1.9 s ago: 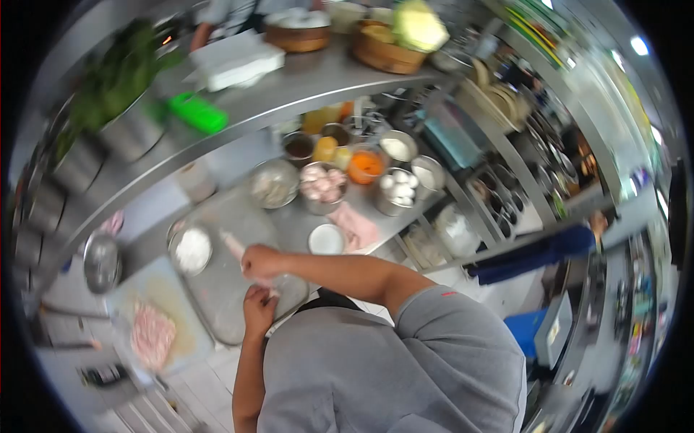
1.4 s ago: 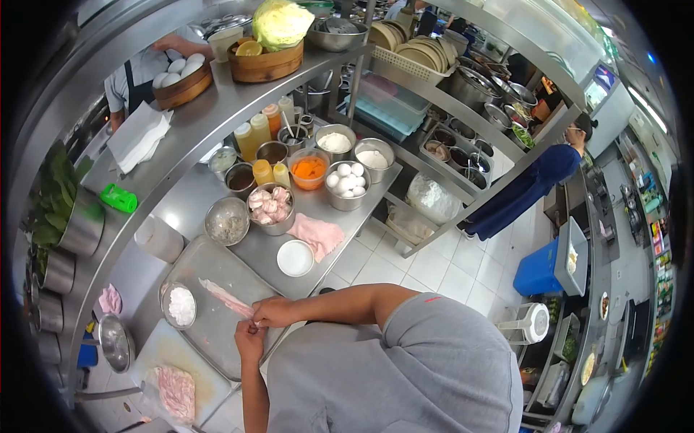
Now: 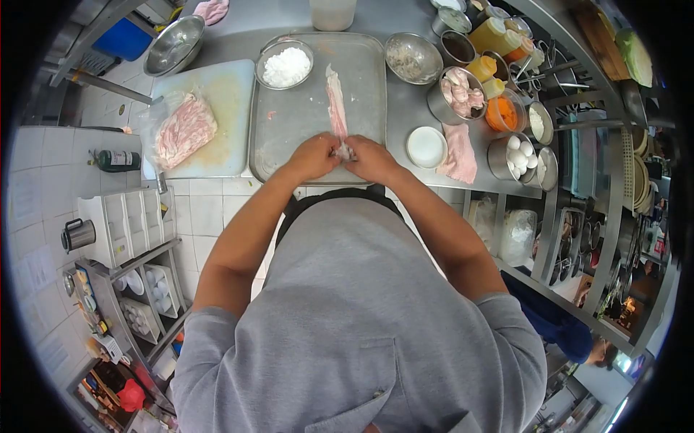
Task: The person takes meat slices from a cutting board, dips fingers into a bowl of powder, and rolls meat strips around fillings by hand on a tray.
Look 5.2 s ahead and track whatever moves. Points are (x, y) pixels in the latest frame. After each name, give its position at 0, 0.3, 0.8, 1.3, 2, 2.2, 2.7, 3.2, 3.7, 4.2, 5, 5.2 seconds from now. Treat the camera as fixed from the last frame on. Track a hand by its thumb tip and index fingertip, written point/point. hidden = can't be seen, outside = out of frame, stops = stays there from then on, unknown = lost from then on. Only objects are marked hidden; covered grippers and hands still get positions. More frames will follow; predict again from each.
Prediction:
thin pink meat strip: (337, 113) (337, 111) (336, 109) (340, 107) (337, 101) (338, 102) (337, 101) (335, 101) (336, 98) (341, 101) (339, 117) (338, 116)
left hand: (337, 158)/(335, 150) (337, 156)/(336, 146) (335, 148)/(335, 141) (339, 149)/(342, 138) (334, 133)/(332, 131) (334, 131)/(337, 124) (333, 137)/(340, 127) (335, 140)/(338, 129) (337, 135)/(339, 125) (335, 141)/(338, 125) (336, 150)/(334, 143) (337, 144)/(332, 141)
right hand: (347, 162)/(345, 146) (347, 160)/(344, 146) (345, 156)/(343, 138) (342, 152)/(342, 141) (340, 144)/(334, 133) (347, 140)/(342, 125) (343, 153)/(342, 144) (343, 136)/(343, 131) (344, 134)/(347, 124) (344, 140)/(342, 129) (342, 155)/(346, 143) (346, 152)/(344, 137)

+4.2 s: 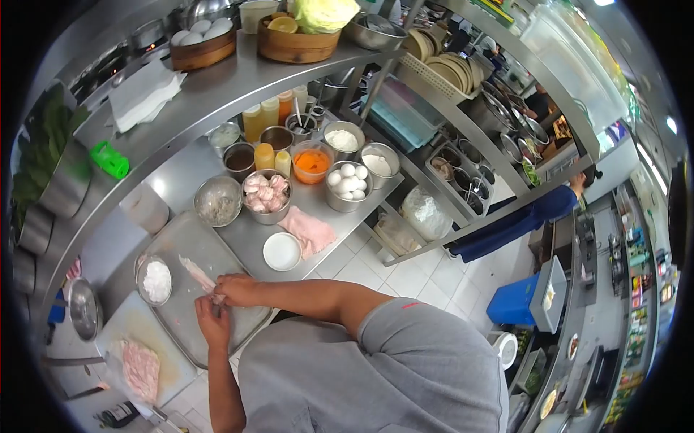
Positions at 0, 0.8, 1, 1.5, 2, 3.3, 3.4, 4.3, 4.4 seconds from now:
thin pink meat strip: (202, 279) (210, 290) (209, 289) (208, 289) (204, 284) (203, 283) (202, 281) (195, 291) (193, 295)
left hand: (222, 308)/(214, 297) (229, 312)/(225, 307) (227, 307)/(224, 307) (220, 305)/(213, 298) (210, 295)/(205, 289) (201, 288)/(195, 282) (198, 287)/(192, 282) (206, 297)/(183, 286) (204, 299)/(183, 289)
right hand: (227, 302)/(219, 296) (234, 313)/(230, 303) (234, 309)/(225, 300) (229, 304)/(217, 294) (216, 293)/(209, 286) (209, 288)/(202, 279) (208, 286)/(200, 277) (198, 286)/(199, 295) (192, 291)/(194, 302)

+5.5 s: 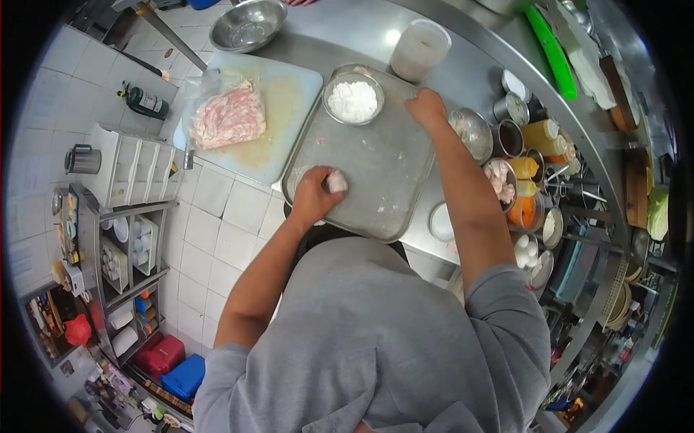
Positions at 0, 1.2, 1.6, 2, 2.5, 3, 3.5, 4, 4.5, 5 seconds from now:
thin pink meat strip: (336, 182) (349, 176) (356, 173) (384, 182) (447, 195) hidden hidden hidden hidden hidden
left hand: (341, 191)/(333, 175) (353, 184)/(349, 170) (359, 183)/(357, 175) (388, 169)/(394, 174) (460, 191)/(457, 186) (489, 155)/(478, 145) (232, 142)/(234, 145) (220, 109)/(220, 103) (205, 89)/(207, 86) (191, 91)/(195, 89)
right hand: (408, 107)/(415, 101) (355, 175)/(357, 173) (383, 188)/(384, 177) (440, 249)/(441, 245) (446, 280)/(446, 277) (451, 286)/(451, 283) (318, 170)/(319, 165) (228, 176)/(231, 173) (254, 174)/(259, 172) (231, 168)/(239, 144)

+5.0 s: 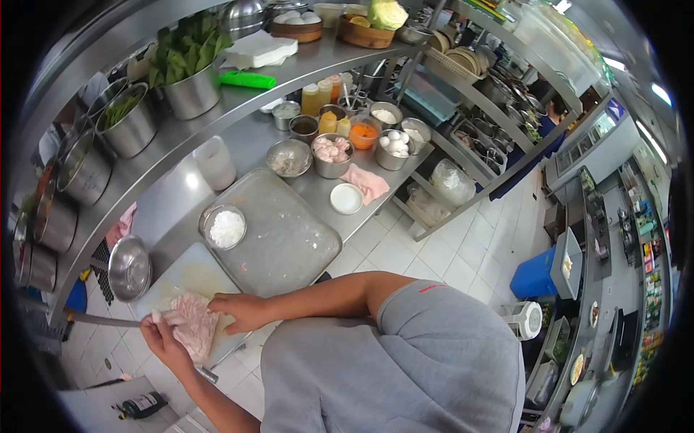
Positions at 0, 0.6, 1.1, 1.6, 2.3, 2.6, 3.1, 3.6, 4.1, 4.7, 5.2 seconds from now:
thin pink meat strip: (173, 317) (254, 299) (385, 307) (481, 306) (465, 317) (468, 314) (467, 303) (469, 307) (468, 313) (449, 302) (347, 310)
left hand: (158, 317)/(158, 316) (230, 301)/(220, 292) (354, 309)/(344, 298) (478, 306)/(478, 299) (458, 316)/(460, 313) (459, 312)/(459, 312) (468, 300)/(465, 302) (468, 304)/(466, 305) (466, 309)/(462, 315) (439, 308)/(436, 309) (333, 325)/(331, 326)
right hand: (229, 329)/(215, 313) (279, 299)/(275, 292) (425, 304)/(422, 299) (491, 303)/(487, 302) (478, 315)/(474, 313) (479, 311)/(476, 307) (479, 303)/(471, 296) (477, 312)/(469, 301) (475, 310)/(471, 308) (465, 293)/(460, 293) (363, 291)/(360, 289)

